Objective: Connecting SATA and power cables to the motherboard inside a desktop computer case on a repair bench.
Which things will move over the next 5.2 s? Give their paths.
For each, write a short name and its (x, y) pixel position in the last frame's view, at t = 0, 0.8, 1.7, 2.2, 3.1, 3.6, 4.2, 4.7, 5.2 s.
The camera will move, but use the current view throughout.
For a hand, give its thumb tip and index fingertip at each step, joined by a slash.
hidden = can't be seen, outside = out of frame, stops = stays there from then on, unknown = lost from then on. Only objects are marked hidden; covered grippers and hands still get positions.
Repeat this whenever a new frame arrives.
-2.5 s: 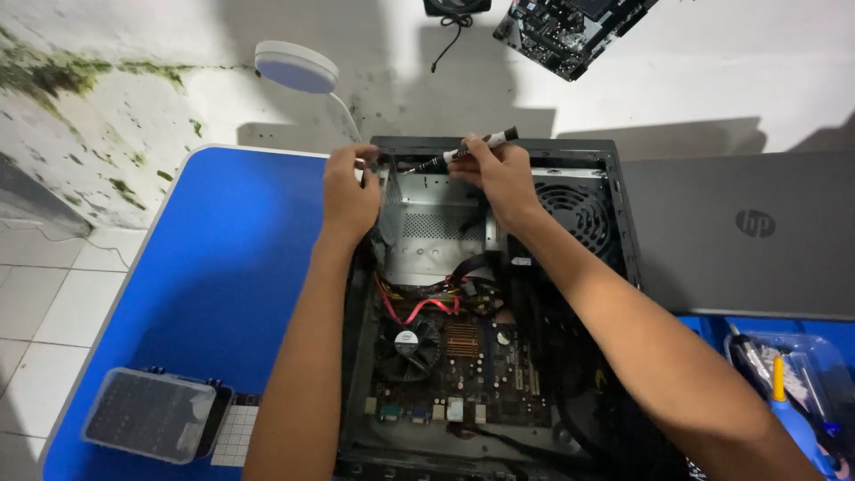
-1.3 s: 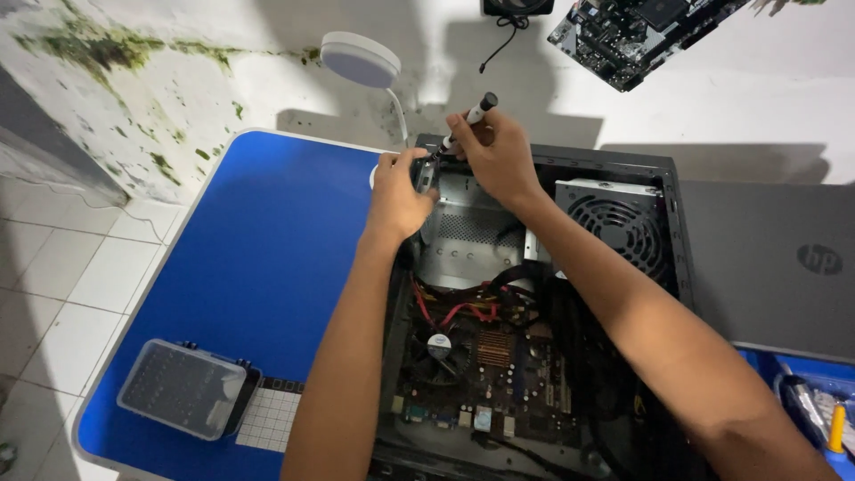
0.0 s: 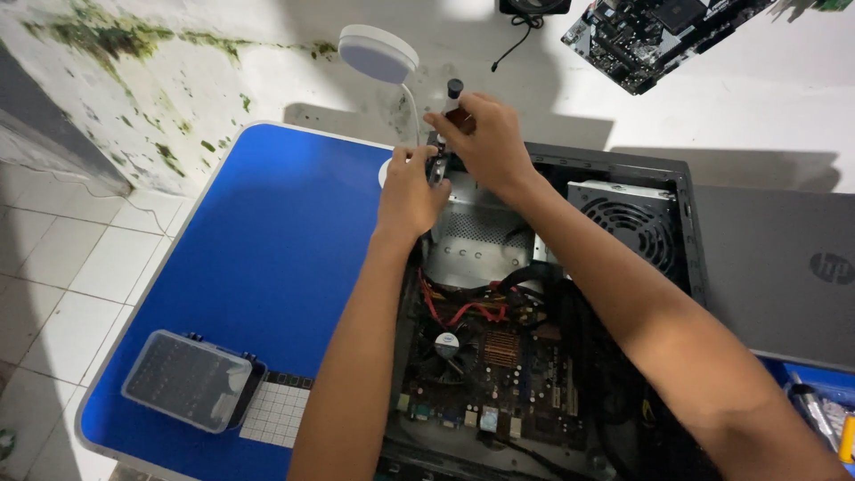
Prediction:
black and white precision screwdriver: (448, 118) (442, 112) (434, 109) (437, 111) (432, 107) (433, 109) (429, 111) (441, 111) (437, 110)
left hand: (443, 184)/(434, 155) (441, 154)/(442, 144) (442, 150)/(426, 165) (440, 151)/(439, 157) (435, 151)/(436, 134) (445, 150)/(440, 153) (441, 148)/(430, 148) (443, 147)/(442, 135) (446, 147)/(438, 140)
right hand: (430, 113)/(450, 124) (424, 111)/(454, 127) (418, 117)/(461, 120) (422, 111)/(468, 119) (427, 116)/(452, 121) (413, 122)/(440, 118) (419, 123)/(437, 110) (420, 113)/(425, 107) (423, 108)/(421, 94)

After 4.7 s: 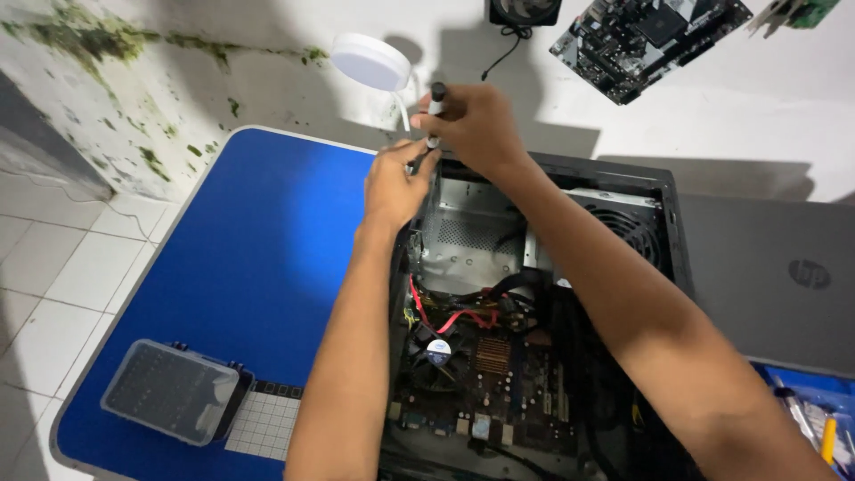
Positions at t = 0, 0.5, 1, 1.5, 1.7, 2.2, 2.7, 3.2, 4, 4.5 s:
right hand: (414, 119)/(419, 113) (417, 114)/(414, 100) (412, 118)/(450, 117) (430, 128)/(421, 126) (422, 129)/(442, 140) (408, 122)/(463, 127) (415, 120)/(431, 130) (398, 119)/(441, 116) (424, 114)/(468, 117) (420, 115)/(448, 121)

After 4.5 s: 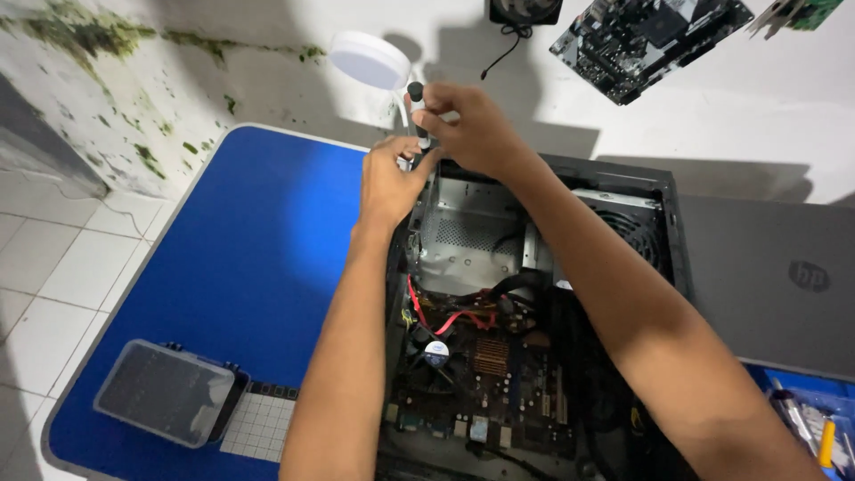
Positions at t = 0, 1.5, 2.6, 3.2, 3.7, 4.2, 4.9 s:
black and white precision screwdriver: (421, 119) (441, 117) (429, 113) (422, 122) (431, 119) (434, 120) (438, 123)
left hand: (441, 151)/(426, 152) (435, 153)/(436, 134) (431, 152)/(426, 137) (435, 148)/(422, 149) (436, 153)/(427, 132) (436, 155)/(431, 136) (440, 156)/(433, 141)
right hand: (419, 115)/(448, 122) (415, 115)/(455, 122) (420, 118)/(431, 82) (404, 119)/(430, 116) (414, 115)/(422, 111) (428, 126)/(429, 127) (420, 132)/(435, 115)

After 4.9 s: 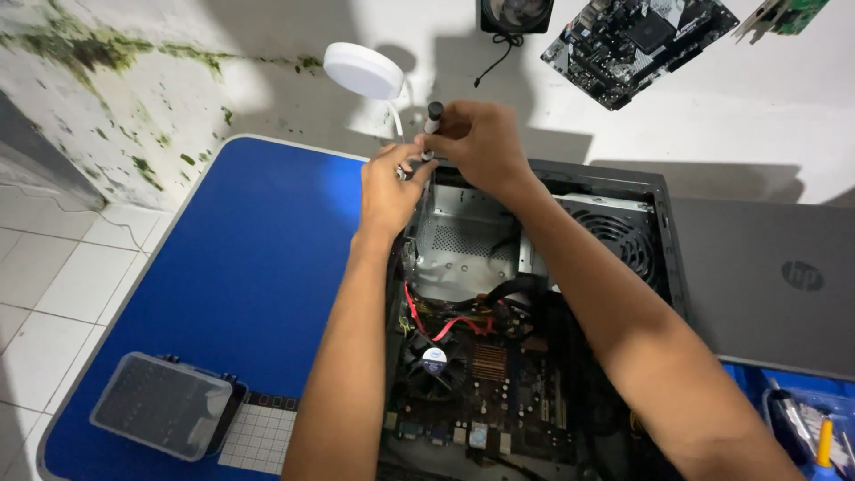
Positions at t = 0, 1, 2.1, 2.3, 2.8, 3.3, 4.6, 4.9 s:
black and white precision screwdriver: (430, 132) (452, 136) (415, 122) (419, 126) (427, 137) (461, 149) (411, 185) (356, 209)
left hand: (433, 164)/(425, 150) (441, 168)/(438, 159) (424, 156)/(425, 168) (426, 159)/(428, 167) (428, 169)/(432, 168) (443, 171)/(439, 163) (375, 227)/(377, 208) (331, 246)/(329, 230)
right hand: (413, 141)/(427, 124) (435, 136)/(452, 129) (408, 106)/(400, 92) (411, 106)/(430, 102) (410, 115)/(445, 123) (460, 148)/(474, 135) (414, 169)/(441, 150) (366, 187)/(387, 170)

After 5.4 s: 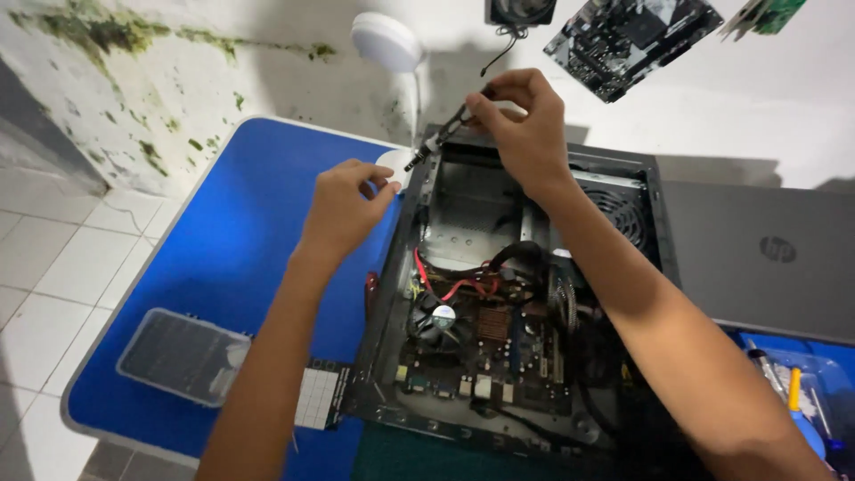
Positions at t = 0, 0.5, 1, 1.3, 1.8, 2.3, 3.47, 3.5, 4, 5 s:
black and white precision screwdriver: (448, 130) (532, 128) (536, 133) (538, 129) (536, 132) (533, 131) (361, 181) (359, 183) (303, 232) (311, 239)
left hand: (394, 186)/(394, 176) (438, 161)/(438, 144) (448, 148)/(447, 143) (463, 154)/(466, 148) (480, 155)/(484, 149) (476, 154)/(480, 148) (327, 231)/(325, 222) (323, 234)/(321, 225) (283, 288)/(280, 281) (302, 392)/(297, 365)
right hand: (472, 99)/(491, 87) (555, 107)/(577, 96) (562, 118)/(582, 109) (572, 114)/(593, 105) (570, 116)/(591, 106) (562, 119)/(582, 109) (365, 163)/(404, 135) (361, 166)/(401, 136) (298, 211)/(328, 178) (292, 238)/(311, 232)

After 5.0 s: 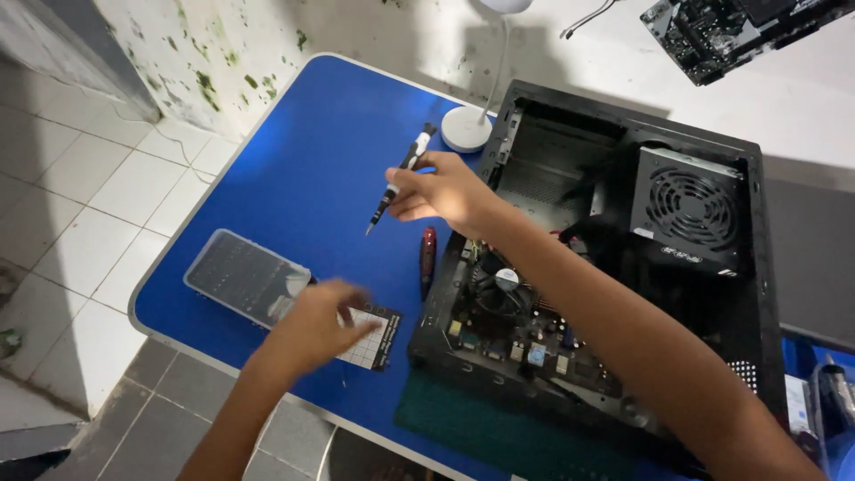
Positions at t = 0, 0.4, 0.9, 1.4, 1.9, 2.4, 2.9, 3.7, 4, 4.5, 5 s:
black and white precision screwdriver: (402, 176) (384, 199) (382, 203) (464, 160) (664, 134) outside outside (838, 183) (842, 193) outside outside
left hand: (374, 327)/(368, 301) (380, 365)/(383, 358) (379, 316)/(380, 303) (403, 246)/(402, 238) (578, 184)/(577, 173) (677, 137)/(688, 123) (645, 162)/(655, 153) (663, 177)/(673, 168) (693, 210)/(705, 201) (742, 240)/(747, 241) (732, 242)/(741, 240)
right hand: (388, 171)/(398, 171) (368, 203)/(382, 207) (370, 217)/(380, 208) (451, 167)/(452, 156) (651, 133)/(645, 129) outside outside/(853, 156) (848, 172)/(835, 187) (842, 183)/(837, 187) outside outside

